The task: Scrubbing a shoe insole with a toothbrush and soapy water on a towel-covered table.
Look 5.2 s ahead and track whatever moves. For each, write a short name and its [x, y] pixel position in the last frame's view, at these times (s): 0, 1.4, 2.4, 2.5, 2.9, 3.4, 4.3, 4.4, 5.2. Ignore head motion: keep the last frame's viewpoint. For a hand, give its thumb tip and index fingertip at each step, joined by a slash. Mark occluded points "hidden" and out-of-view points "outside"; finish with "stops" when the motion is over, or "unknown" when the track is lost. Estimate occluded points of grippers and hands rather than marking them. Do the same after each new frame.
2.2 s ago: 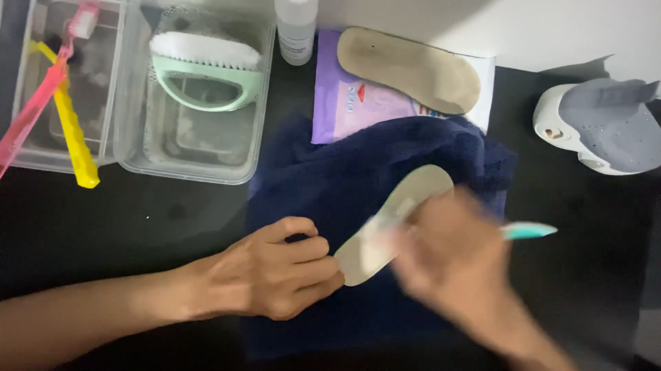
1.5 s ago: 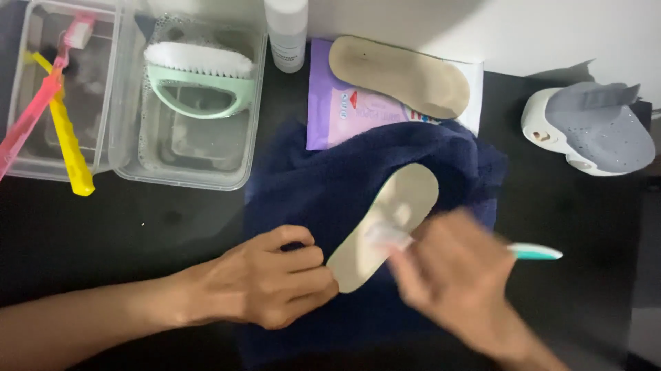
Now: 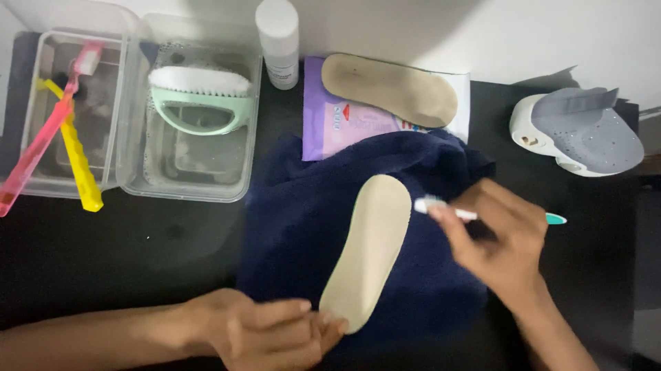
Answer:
white and teal toothbrush: [491, 214] [481, 212] [414, 251] [437, 222] [431, 237] [454, 200] [409, 280] [408, 277] [403, 251]
beige insole with green edge: [368, 255] [359, 246] [351, 255] [350, 254] [351, 262] [351, 269] [362, 268] [360, 266] [357, 263]
left hand: [336, 331]/[333, 327] [340, 327]/[333, 289] [324, 329]/[302, 336] [331, 321]/[309, 332] [335, 328]/[311, 332] [338, 337]/[322, 336] [342, 363]/[306, 327] [344, 338]/[314, 316] [329, 336]/[325, 332]
right hand: [432, 202]/[453, 219] [404, 197]/[433, 214] [347, 286]/[369, 285] [368, 233]/[403, 248] [363, 279]/[390, 275] [386, 184]/[410, 201] [326, 305]/[362, 307] [328, 306]/[365, 307] [331, 287]/[357, 290]

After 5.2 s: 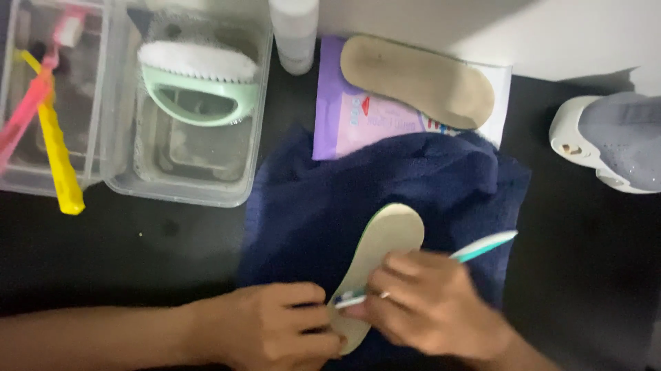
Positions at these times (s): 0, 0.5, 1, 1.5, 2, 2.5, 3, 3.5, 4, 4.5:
white and teal toothbrush: [427, 270] [447, 242] [484, 221] [493, 228] [489, 241] [503, 239] [526, 230] [504, 219] [524, 222] [484, 277]
left hand: [338, 353]/[333, 346] [334, 354]/[337, 343] [333, 345]/[322, 348] [330, 344]/[317, 350] [333, 343]/[319, 345] [332, 341]/[316, 349] [334, 338]/[311, 346] [337, 339]/[309, 345] [337, 350]/[325, 346] [342, 351]/[320, 352]
right hand: [344, 304]/[372, 309] [370, 262]/[406, 277] [402, 197]/[430, 216] [404, 211]/[435, 226] [419, 237]/[446, 258] [424, 230]/[460, 248] [431, 197]/[459, 221] [421, 180]/[447, 201] [433, 196]/[470, 216] [385, 277]/[424, 291]

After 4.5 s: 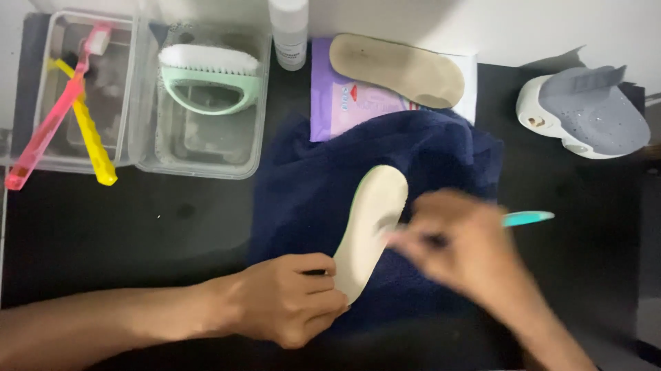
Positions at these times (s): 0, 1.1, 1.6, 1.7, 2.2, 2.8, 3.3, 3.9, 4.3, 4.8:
white and teal toothbrush: [467, 226] [433, 251] [458, 248] [456, 255] [429, 252] [461, 211] [476, 195] [468, 198] [430, 235] [488, 210]
beige insole with green edge: [367, 236] [369, 231] [363, 231] [355, 228] [359, 227] [358, 224] [341, 261] [333, 243] [338, 255] [342, 251]
left hand: [349, 304]/[328, 310] [354, 296]/[341, 300] [354, 299]/[339, 300] [354, 298]/[338, 301] [353, 295]/[338, 297] [323, 247]/[359, 236] [353, 299]/[366, 282] [355, 277]/[361, 207] [354, 274]/[354, 226] [360, 272]/[354, 222]
right hand: [382, 236]/[417, 247] [359, 278]/[361, 272] [370, 274]/[402, 276] [363, 272]/[404, 281] [349, 270]/[387, 278] [389, 211]/[419, 219] [430, 183]/[447, 201] [413, 189]/[430, 201] [357, 256]/[389, 261] [410, 201]/[442, 217]

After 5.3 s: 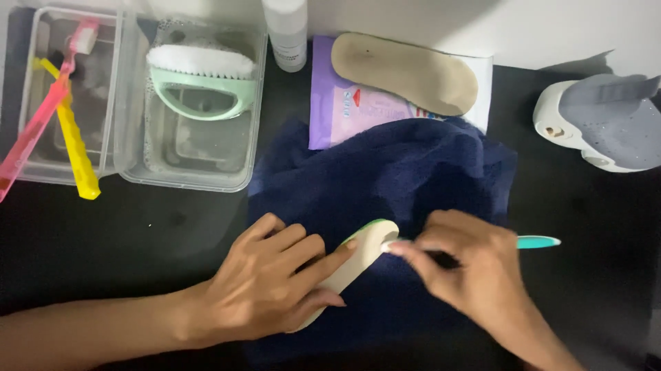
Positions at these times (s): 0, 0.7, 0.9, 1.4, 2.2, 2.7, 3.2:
white and teal toothbrush: [470, 244] [453, 236] [482, 218] [459, 226] [444, 237] [485, 220] [471, 236]
left hand: [355, 294]/[355, 244] [353, 300]/[348, 225] [352, 301]/[348, 227] [353, 303]/[349, 208] [350, 300]/[349, 208] [352, 302]/[352, 210] [346, 305]/[353, 230]
right hand: [389, 248]/[425, 263] [373, 230]/[405, 238] [401, 193]/[430, 214] [373, 202]/[401, 220] [358, 234]/[390, 245] [391, 193]/[430, 218] [382, 252]/[425, 257]

